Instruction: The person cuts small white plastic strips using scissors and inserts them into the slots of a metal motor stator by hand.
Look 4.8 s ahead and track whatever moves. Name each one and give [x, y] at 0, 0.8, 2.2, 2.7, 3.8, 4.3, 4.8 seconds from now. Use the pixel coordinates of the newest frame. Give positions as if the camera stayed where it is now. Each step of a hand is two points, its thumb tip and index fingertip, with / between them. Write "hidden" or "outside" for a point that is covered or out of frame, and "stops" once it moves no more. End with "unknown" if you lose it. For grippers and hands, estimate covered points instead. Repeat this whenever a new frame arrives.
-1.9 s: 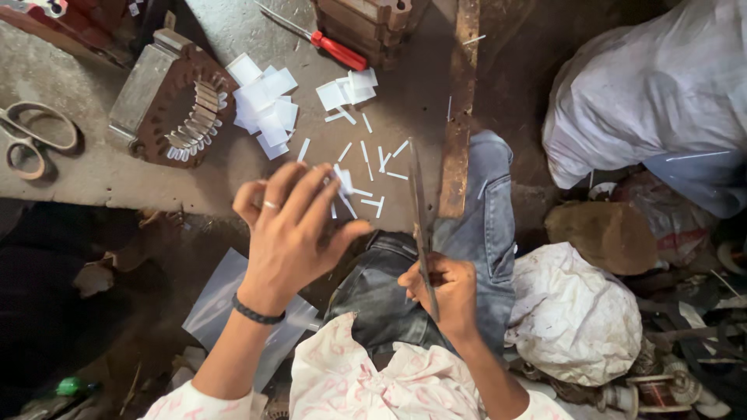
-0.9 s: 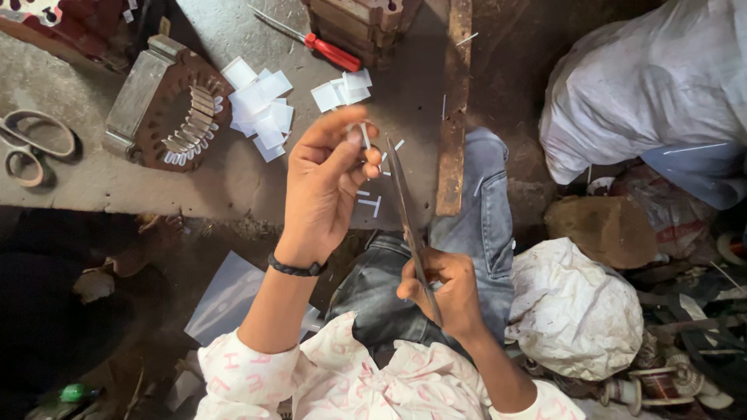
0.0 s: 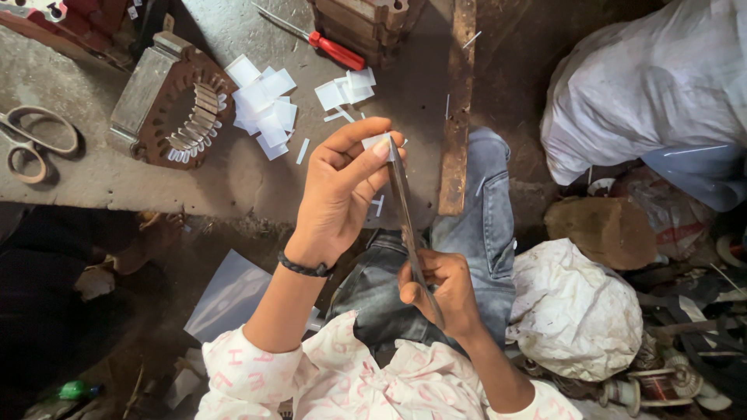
small white plastic piece: [376, 145] [356, 137] [366, 139] [370, 131] [378, 146] [379, 151] hidden
left hand: [381, 151]/[384, 127] [346, 132]/[357, 120] [365, 144]/[354, 115] [372, 141]/[364, 109] [381, 157]/[377, 131] [383, 158]/[379, 135] [311, 98]/[304, 78]
right hand: [401, 296]/[408, 289] [396, 277]/[409, 284] [396, 280]/[408, 278] [381, 275]/[406, 264] [384, 269]/[412, 274] [401, 268]/[398, 274] [398, 269]/[407, 274]

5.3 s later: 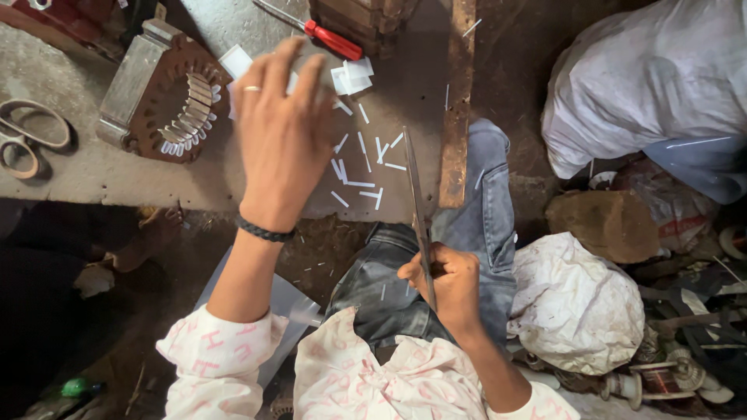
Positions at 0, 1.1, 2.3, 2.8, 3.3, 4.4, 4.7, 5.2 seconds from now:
large dark metal scissors: [421, 231] [422, 232] [405, 231] [400, 230] [402, 226] [403, 231] [407, 231] [413, 226]
small white plastic piece: hidden [345, 81] [357, 119] [361, 121] [364, 131] [365, 128] [371, 138] [369, 124]
left hand: [328, 99]/[315, 63] [344, 89]/[343, 58] [348, 116]/[357, 96] [361, 125]/[365, 94] [369, 132]/[373, 113] [365, 132]/[370, 106] [377, 138]/[382, 117] [367, 127]/[362, 98]
right hand: [406, 267]/[410, 270] [402, 268]/[412, 275] [393, 287]/[402, 280] [394, 290]/[401, 282] [390, 272]/[401, 282] [396, 292]/[404, 284] [395, 279]/[407, 282] [393, 275]/[410, 270]

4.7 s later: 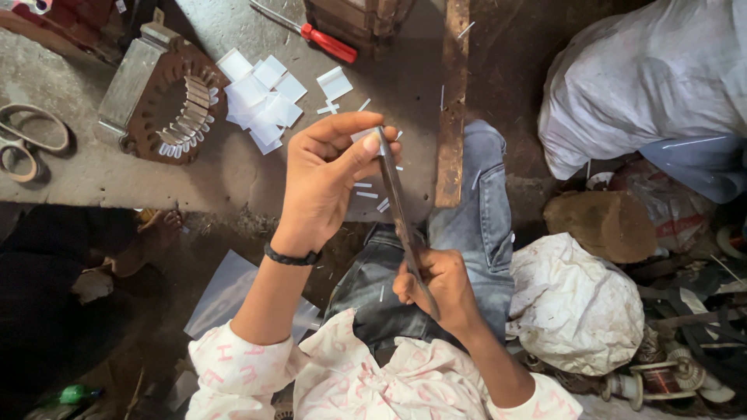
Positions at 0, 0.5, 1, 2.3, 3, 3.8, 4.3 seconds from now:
large dark metal scissors: [404, 232] [410, 228] [412, 226] [416, 226] [431, 224] [407, 232] [407, 230]
small white plastic piece: [366, 140] [364, 126] [380, 131] [307, 104] hidden hidden hidden
small white plastic piece: [334, 83] [334, 83] [334, 83] [334, 83] [370, 218] [355, 125] [376, 138]
left hand: [372, 140]/[377, 119] [363, 128]/[357, 101] [386, 142]/[380, 115] [317, 112]/[310, 87] [361, 235]/[363, 221] [352, 128]/[356, 100] [377, 143]/[382, 117]
right hand: [393, 280]/[404, 283] [390, 276]/[407, 271] [387, 267]/[412, 262] [399, 261]/[407, 270] [412, 256]/[418, 266] [401, 297]/[406, 287] [404, 294]/[408, 287]

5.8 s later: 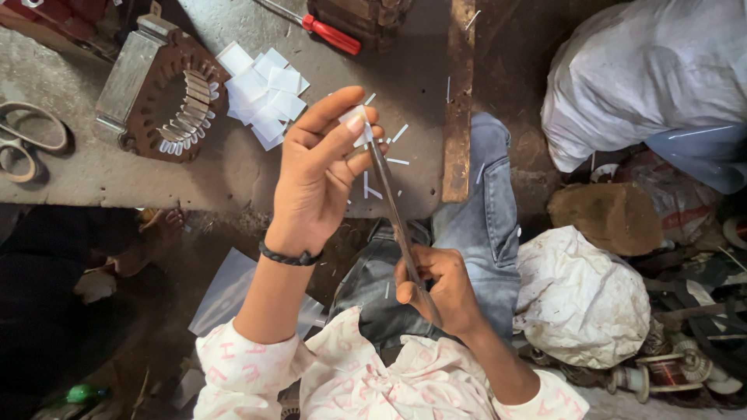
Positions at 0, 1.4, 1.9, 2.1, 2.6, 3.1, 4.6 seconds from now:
large dark metal scissors: [400, 231] [454, 59] [425, 50] stops
small white plastic piece: [357, 125] [351, 135] [378, 145] [387, 154] [382, 174] [387, 152] [409, 137]
pile of white plastic squares: [264, 92] [264, 92] [264, 92] [264, 92] [264, 92] [264, 92] [325, 93]
left hand: [354, 125]/[359, 95] [341, 134]/[340, 125] [365, 152]/[363, 143] [378, 164]/[373, 154] [367, 180]/[370, 176] [339, 108]/[289, 41] [369, 116]/[294, 62]
right hand: [396, 295]/[404, 286] [456, 95]/[475, 88] [379, 145]/[394, 118] [391, 150]/[402, 144] [393, 173]/[381, 158] [391, 160]/[395, 142] [404, 152]/[421, 126]

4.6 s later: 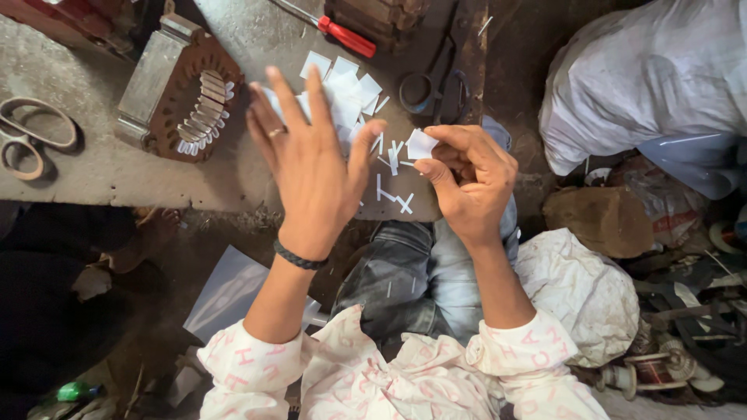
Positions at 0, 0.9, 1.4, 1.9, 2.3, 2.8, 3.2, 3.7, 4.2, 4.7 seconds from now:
metal motor stator: [179, 90] [179, 90] [208, 105] [306, 170] [289, 155] [294, 144] [303, 141] [304, 159] [300, 174] [300, 174]
small white plastic piece: [420, 144] [419, 146] [410, 145] [370, 177] [325, 170] [322, 159] [329, 163] hidden hidden hidden
small white plastic piece: hidden hidden hidden hidden hidden hidden hidden [373, 128] [381, 157] [388, 186]
left hand: [380, 121]/[307, 66] [301, 133]/[275, 95] [145, 120]/[206, 128] [267, 204]/[303, 185] [224, 179]/[284, 184] [234, 157]/[288, 188] [252, 147]/[269, 189] [259, 189]/[275, 180] [299, 287]/[238, 252] [404, 235]/[386, 204]
right hand: [414, 158]/[432, 133] [418, 155]/[431, 137] [416, 149]/[423, 142] [372, 186]/[376, 169] [338, 175]/[342, 164] [330, 168]/[335, 153] [335, 169]/[343, 155] [379, 135]/[388, 119] [366, 145]/[363, 112] [398, 174]/[397, 163]

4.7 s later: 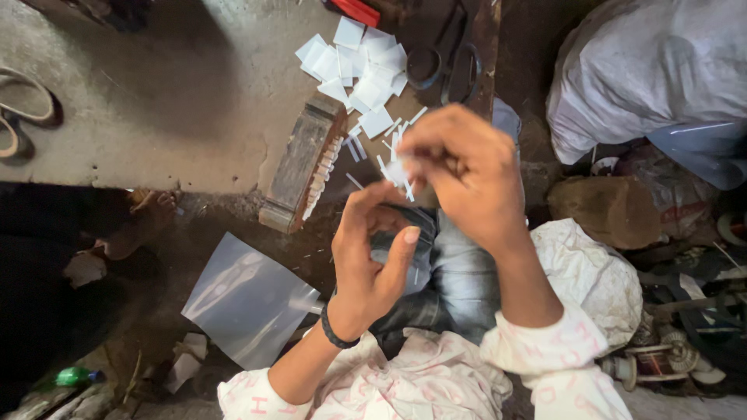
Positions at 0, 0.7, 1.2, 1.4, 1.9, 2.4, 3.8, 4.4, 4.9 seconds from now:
metal motor stator: [303, 163] [303, 163] [303, 163] [300, 157] [284, 157] [305, 133] [311, 122] [289, 144] [276, 153]
small white plastic piece: [397, 174] [394, 231] [396, 211] [393, 200] [368, 189] [333, 149] hidden hidden hidden
left hand: [412, 227]/[394, 193] [385, 236]/[394, 229] [265, 261]/[255, 228] [257, 222]/[288, 168] [250, 165]/[279, 182] [289, 101]/[291, 125] [308, 89]/[303, 106] [279, 92]/[212, 50] [272, 159]/[221, 126]
right hand: [408, 161]/[408, 149] [420, 231]/[402, 217] [404, 208]/[407, 198] [401, 202]/[406, 192] [378, 191]/[384, 179] [345, 158]/[342, 139] [346, 132]/[367, 105] [380, 134]/[375, 107] [357, 96]/[362, 81]

